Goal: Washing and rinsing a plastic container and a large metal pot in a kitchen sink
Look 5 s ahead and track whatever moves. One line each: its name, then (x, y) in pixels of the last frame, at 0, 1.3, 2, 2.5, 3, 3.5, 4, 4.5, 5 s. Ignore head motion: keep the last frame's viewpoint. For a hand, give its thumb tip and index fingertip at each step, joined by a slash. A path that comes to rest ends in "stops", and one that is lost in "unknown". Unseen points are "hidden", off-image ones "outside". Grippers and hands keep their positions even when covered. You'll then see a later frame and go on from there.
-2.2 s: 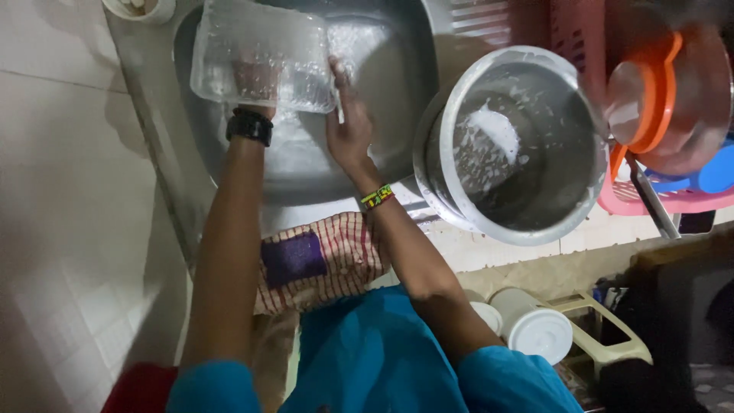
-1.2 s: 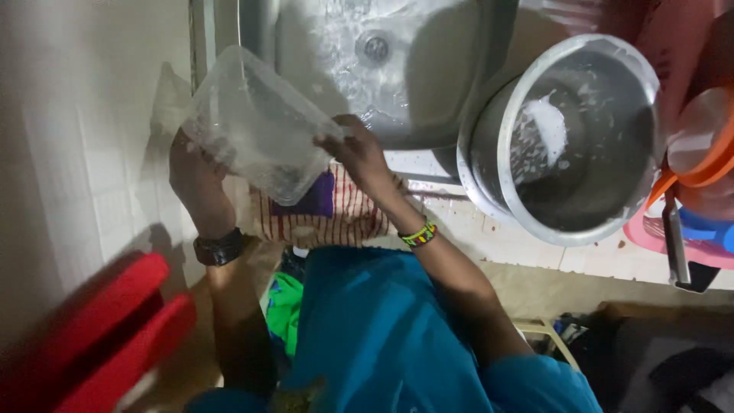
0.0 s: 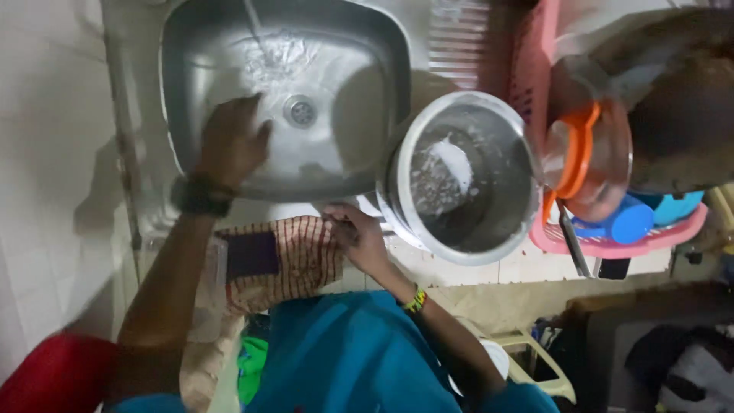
large metal pot: (468, 178) (384, 157) (248, 61) (265, 59) (263, 58) (256, 60) (240, 57) (244, 79) (240, 76)
left hand: (271, 122)/(265, 95) (317, 158)/(319, 111) (204, 70)/(177, 49) (210, 64)/(194, 53) (209, 71)/(189, 47) (195, 81)/(174, 13) (172, 79)/(163, 19) (176, 100)/(181, 33) (174, 81)/(179, 49)
right hand: (330, 226)/(327, 208) (430, 228)/(452, 194) (305, 206)/(324, 168) (304, 198)/(323, 169) (308, 192)/(325, 167) (253, 134)/(255, 105) (267, 127)/(270, 118) (265, 56)/(269, 58) (215, 81)/(207, 48)

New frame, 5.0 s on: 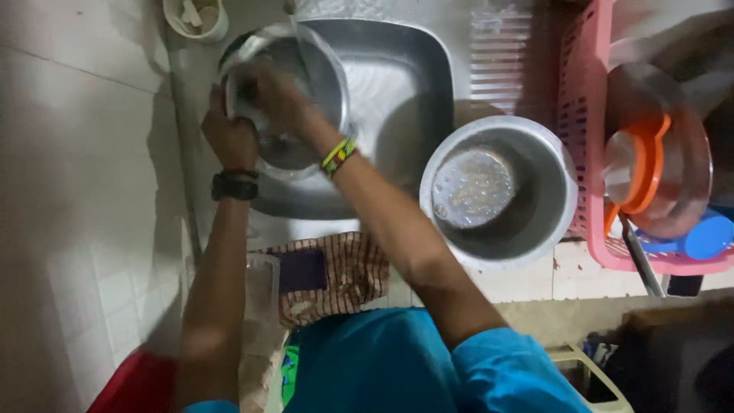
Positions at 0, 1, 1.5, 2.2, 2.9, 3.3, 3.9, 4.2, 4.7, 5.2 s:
large metal pot: (286, 100) (278, 107) (294, 115) (319, 100) (312, 106) (299, 124) (318, 137) (321, 105) (318, 100) (304, 90)
left hand: (229, 110)/(234, 81) (220, 115)/(200, 93) (243, 145)/(227, 107) (280, 98)/(286, 93) (299, 113)/(281, 93) (287, 109)/(278, 86) (268, 111)/(276, 87) (274, 93)/(265, 74) (285, 101)/(259, 71) (273, 77)/(263, 49)
right hand: (262, 106)/(255, 76) (225, 99)/(215, 66) (345, 128)/(359, 117) (370, 158)/(391, 113) (373, 184)/(383, 134) (348, 207)/(377, 167) (367, 168)/(367, 170) (368, 132)/(380, 120) (364, 132)/(384, 96) (293, 147)/(292, 142)

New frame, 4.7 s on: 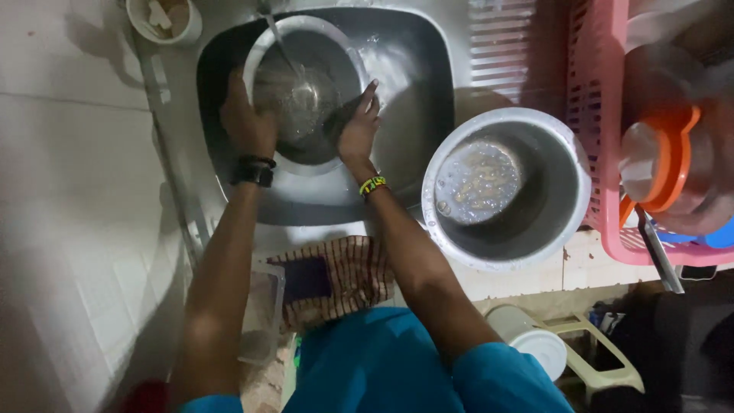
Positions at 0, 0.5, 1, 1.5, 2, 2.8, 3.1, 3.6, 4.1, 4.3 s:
large metal pot: (305, 94) (288, 86) (295, 86) (293, 82) (292, 79) (301, 96) (299, 92) (321, 98) (322, 104) (315, 107)
left hand: (269, 99)/(237, 68) (250, 78)/(236, 47) (249, 88)/(244, 45) (236, 92)/(234, 50) (250, 85)/(233, 40) (235, 95)/(238, 64) (245, 84)/(231, 61) (267, 82)/(252, 73) (280, 115)/(268, 76) (277, 103)/(263, 69)
right hand: (357, 124)/(377, 84) (283, 146)/(282, 140) (291, 132)/(293, 104) (305, 75)/(308, 74) (275, 104)/(265, 93) (307, 74)/(309, 76) (291, 110)/(280, 114) (226, 83)/(202, 59) (321, 77)/(354, 41) (285, 104)/(300, 87)

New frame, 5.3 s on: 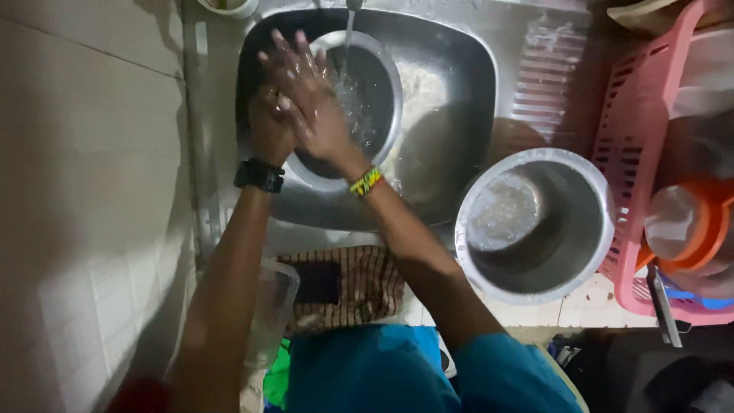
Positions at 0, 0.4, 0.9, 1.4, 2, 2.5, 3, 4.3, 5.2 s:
large metal pot: (338, 110) (326, 128) (327, 115) (325, 102) (327, 107) (339, 118) (344, 119) (361, 123) (355, 110)
left hand: (297, 94)/(299, 79) (268, 123)/(271, 89) (269, 115)/(264, 69) (268, 92)/(266, 72) (270, 101)/(268, 69) (276, 125)/(288, 87) (281, 114)/(281, 66) (324, 139)/(321, 132) (319, 115)/(333, 112)
right hand: (284, 99)/(270, 56) (373, 109)/(388, 76) (327, 108)/(336, 111) (299, 148)/(292, 122) (343, 161)/(341, 160) (345, 106)/(354, 117) (312, 88)/(316, 88) (336, 191)/(336, 160) (345, 202)/(343, 191)

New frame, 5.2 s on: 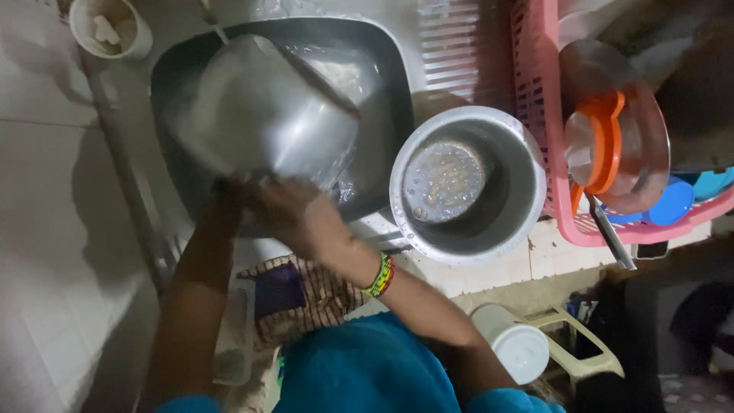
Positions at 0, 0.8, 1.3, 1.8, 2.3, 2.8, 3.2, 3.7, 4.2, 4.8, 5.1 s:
large metal pot: (273, 117) (257, 68) (255, 57) (233, 59) (239, 77) (269, 61) (271, 92) (278, 110) (256, 119) (244, 86) (229, 91)
left hand: (254, 130)/(269, 125) (233, 73)/(228, 77) (232, 59)/(236, 67) (202, 41)/(197, 68) (215, 38)/(207, 54) (247, 71)/(250, 83) (263, 128)/(262, 116) (264, 170)/(266, 153) (262, 193)/(246, 180) (181, 144)/(203, 137) (170, 146)/(203, 138)
right hand: (261, 204)/(258, 194) (289, 96)/(282, 85) (304, 75)/(297, 63) (244, 43)/(235, 24) (241, 36)/(238, 26) (318, 104)/(351, 89) (335, 137)/(297, 147) (354, 142)/(312, 143) (334, 119)/(314, 116) (331, 88)/(325, 81) (298, 64)/(295, 62)

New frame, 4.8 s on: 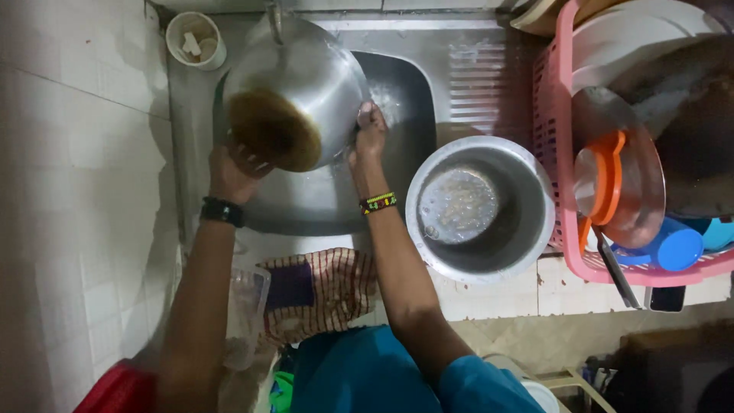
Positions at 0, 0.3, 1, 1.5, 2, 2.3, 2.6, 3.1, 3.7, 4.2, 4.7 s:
large metal pot: (294, 94) (281, 96) (291, 108) (261, 123) (280, 130) (306, 159) (329, 164) (326, 155) (332, 113) (317, 99) (323, 92)
left hand: (234, 135)/(252, 133) (225, 133)/(252, 133) (251, 77)/(251, 97) (203, 132)/(210, 125) (250, 177)/(252, 163) (269, 164)/(273, 156) (283, 111)/(280, 110) (304, 44)/(306, 53) (291, 91)/(272, 71) (262, 108)/(257, 95) (271, 100)/(255, 89)
right hand: (368, 106)/(364, 100) (343, 80)/(341, 79) (300, 50)/(289, 23) (321, 63)/(316, 84) (348, 121)/(342, 129) (343, 173)/(352, 178) (333, 231)/(341, 219) (350, 234)/(347, 230) (341, 177)/(344, 177) (348, 153)/(344, 148) (357, 149)/(356, 145)

